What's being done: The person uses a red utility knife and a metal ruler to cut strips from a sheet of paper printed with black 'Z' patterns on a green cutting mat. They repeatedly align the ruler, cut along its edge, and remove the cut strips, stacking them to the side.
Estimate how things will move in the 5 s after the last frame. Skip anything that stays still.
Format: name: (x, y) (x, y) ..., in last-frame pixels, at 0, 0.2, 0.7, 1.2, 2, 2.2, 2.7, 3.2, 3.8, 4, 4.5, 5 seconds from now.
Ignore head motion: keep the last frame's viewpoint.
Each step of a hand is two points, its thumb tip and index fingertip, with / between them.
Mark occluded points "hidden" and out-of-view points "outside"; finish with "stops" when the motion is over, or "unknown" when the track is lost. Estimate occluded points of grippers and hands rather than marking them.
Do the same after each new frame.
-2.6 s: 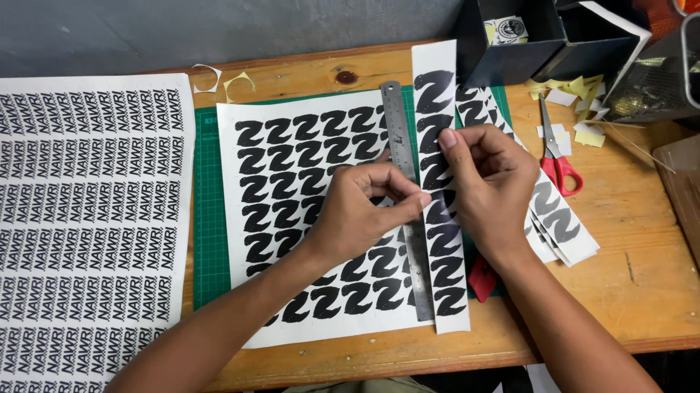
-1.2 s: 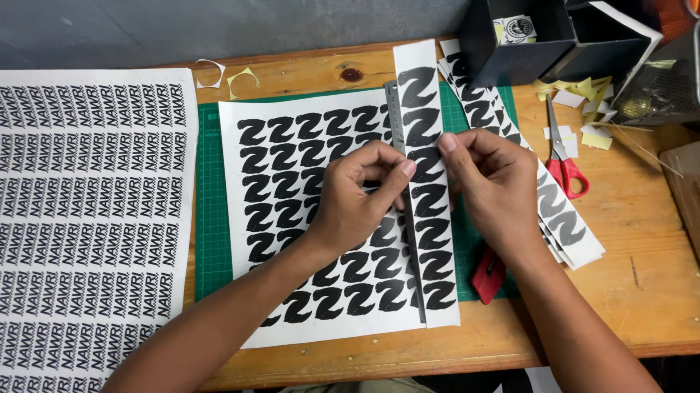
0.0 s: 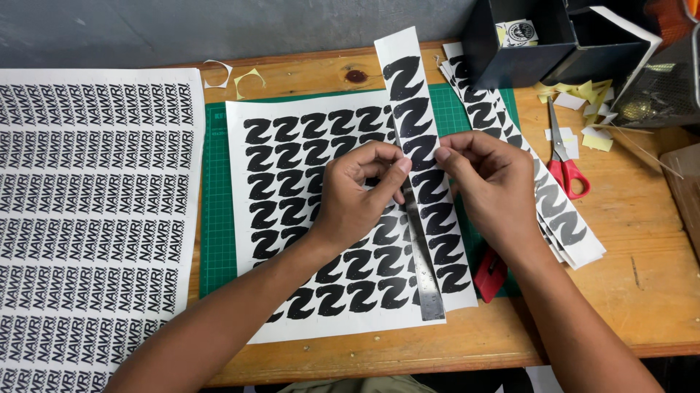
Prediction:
Z-patterned paper strip: (427, 172) (429, 172) (433, 171) (508, 159) (532, 142) (514, 154) (524, 146) (517, 155) (525, 164) (517, 160) (535, 157) (535, 157)
red utility knife: (490, 275) (490, 275) (490, 275) (490, 275) (490, 275) (490, 275) (521, 261) (531, 266) (530, 263) (532, 264) (532, 261) (509, 232)
left hand: (408, 163)/(410, 167) (405, 163)/(409, 168) (419, 171)/(414, 184) (427, 178)/(430, 178) (453, 249)/(469, 215) (450, 247)/(472, 219) (453, 265)/(492, 248) (457, 270)/(501, 243) (459, 273)/(491, 242) (460, 272)/(491, 243) (457, 267)/(489, 242) (427, 205)/(465, 176)
right hand: (440, 148)/(436, 148) (442, 148)/(435, 148) (444, 146)/(439, 143) (503, 140)/(504, 127) (547, 136)/(542, 121) (512, 146)/(514, 131) (519, 146)/(525, 141) (510, 145)/(513, 144) (533, 144)/(508, 138) (518, 141)/(504, 132) (504, 199)/(530, 216) (482, 235)/(514, 233)

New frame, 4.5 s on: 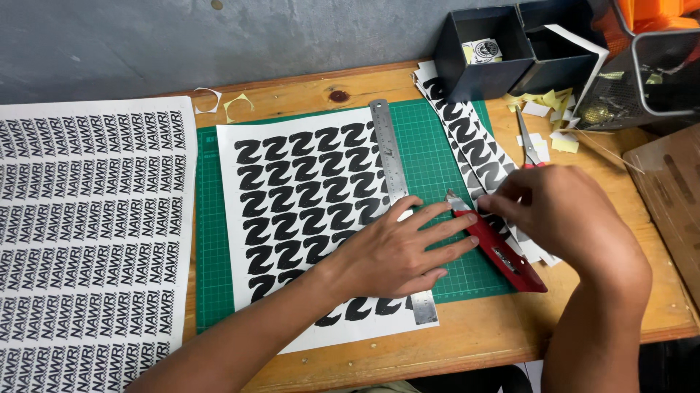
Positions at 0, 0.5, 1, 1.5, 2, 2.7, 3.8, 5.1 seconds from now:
red utility knife: (500, 249) (484, 228) (458, 174) (442, 177) (450, 175) (452, 175) (447, 173) (444, 172)
metal ruler: (398, 193) (398, 193) (410, 208) (420, 207) (401, 211) (388, 207) (387, 202) (387, 194)
Z-patterned paper sheet: (319, 223) (319, 223) (330, 224) (350, 229) (352, 223) (349, 217) (344, 208) (342, 201)
left hand: (445, 269)/(473, 243) (412, 211)/(445, 182) (385, 229)/(373, 149) (410, 227)/(415, 164) (410, 229)/(388, 178) (398, 225)/(376, 149) (398, 223)/(376, 147) (396, 213)/(375, 139)
right hand: (484, 202)/(509, 216) (467, 237)/(497, 233) (439, 177)/(449, 180) (407, 195)/(438, 175) (421, 191)/(436, 168) (420, 186)/(446, 198) (419, 184)/(447, 201) (417, 178)/(446, 196)

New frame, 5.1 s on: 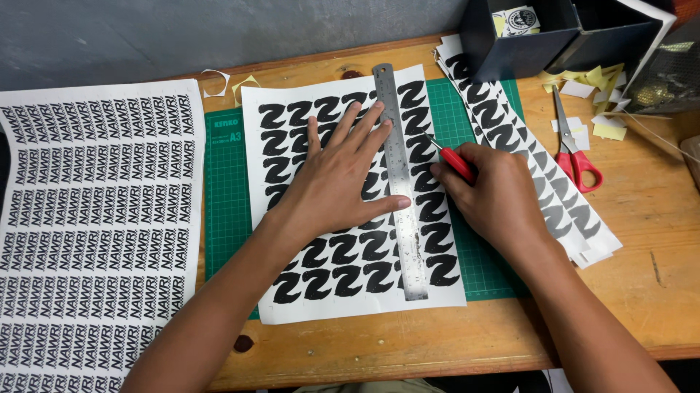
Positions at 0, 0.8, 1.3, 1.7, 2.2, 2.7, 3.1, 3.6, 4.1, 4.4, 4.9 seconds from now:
red utility knife: (458, 165) (464, 167) (464, 167) (463, 167) (464, 168) (460, 182) (459, 182) (450, 226) (434, 242) stops
left hand: (409, 203)/(389, 122) (420, 208)/(399, 127) stops
right hand: (434, 166)/(466, 186) (447, 172)/(478, 190) (447, 171)/(476, 190) (446, 171)/(479, 190) (444, 174)/(478, 193) (437, 196)/(469, 189) (437, 197)/(466, 190) (427, 262)/(453, 247) (431, 279)/(448, 248) stops

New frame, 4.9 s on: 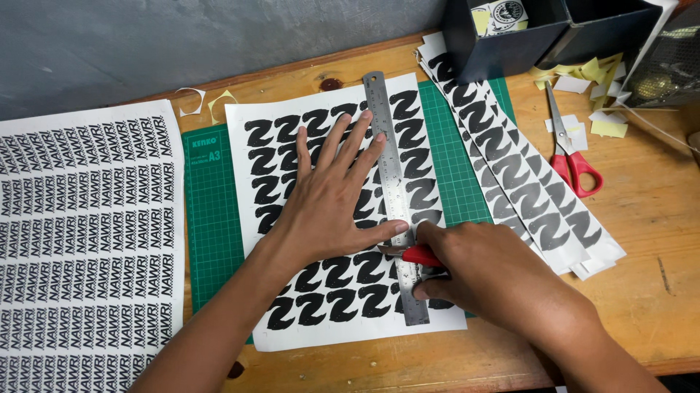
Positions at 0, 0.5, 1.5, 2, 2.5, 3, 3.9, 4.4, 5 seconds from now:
red utility knife: (421, 255) (419, 256) (424, 253) (467, 154) (440, 113) (437, 116) (426, 124) (421, 121) (421, 121)
right hand: (418, 294)/(438, 261) (418, 294)/(437, 262) (427, 286)/(441, 261) (432, 180)/(430, 171) (417, 127)/(428, 119) (417, 132)/(433, 111) (396, 153)/(424, 109) (394, 159)/(421, 114) (402, 160)/(423, 102)

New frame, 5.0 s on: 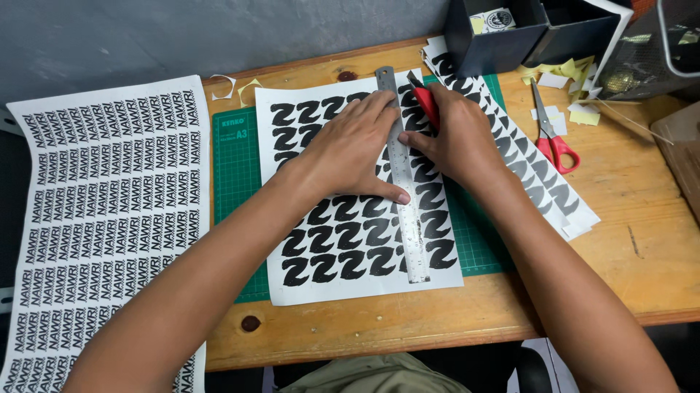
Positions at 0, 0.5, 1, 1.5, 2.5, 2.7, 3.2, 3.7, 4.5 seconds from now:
red utility knife: (427, 106) (433, 108) (426, 92) (401, 86) (401, 93) (403, 93) (404, 94) (402, 86) (395, 86)
left hand: (410, 205)/(396, 112) (405, 190)/(395, 119) stops
right hand: (408, 140)/(429, 89) (421, 127)/(432, 84) (422, 101)/(426, 83) (410, 94)/(402, 97) (409, 97)/(403, 96) (410, 99)/(406, 97) (415, 102)/(409, 95) (414, 90)/(405, 80) (403, 92)/(403, 109)

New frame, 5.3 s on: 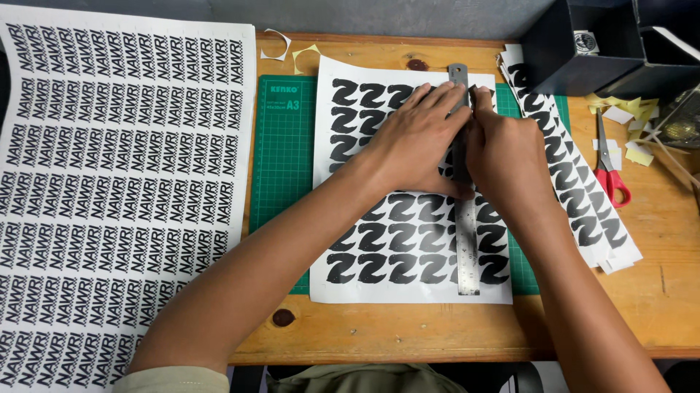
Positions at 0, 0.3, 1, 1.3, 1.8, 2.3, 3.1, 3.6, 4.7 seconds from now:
red utility knife: (474, 96) (477, 99) (477, 91) (474, 91) (477, 110) (481, 126) (482, 151) (483, 169) (486, 199)
left hand: (468, 199)/(468, 114) (473, 204)/(468, 116) (477, 203)/(465, 114) (467, 199)/(464, 114) (467, 200)/(466, 115) (469, 202)/(465, 113) (466, 196)/(468, 127) (470, 203)/(454, 174) (472, 241)/(463, 188)
right hand: (483, 124)/(476, 97) (485, 115)/(475, 107) (484, 112)/(479, 86) (479, 116)/(475, 90) (486, 134)/(476, 108) (496, 146)/(481, 125) (493, 168)/(486, 174) (496, 185)/(494, 213) (496, 225)/(487, 219)

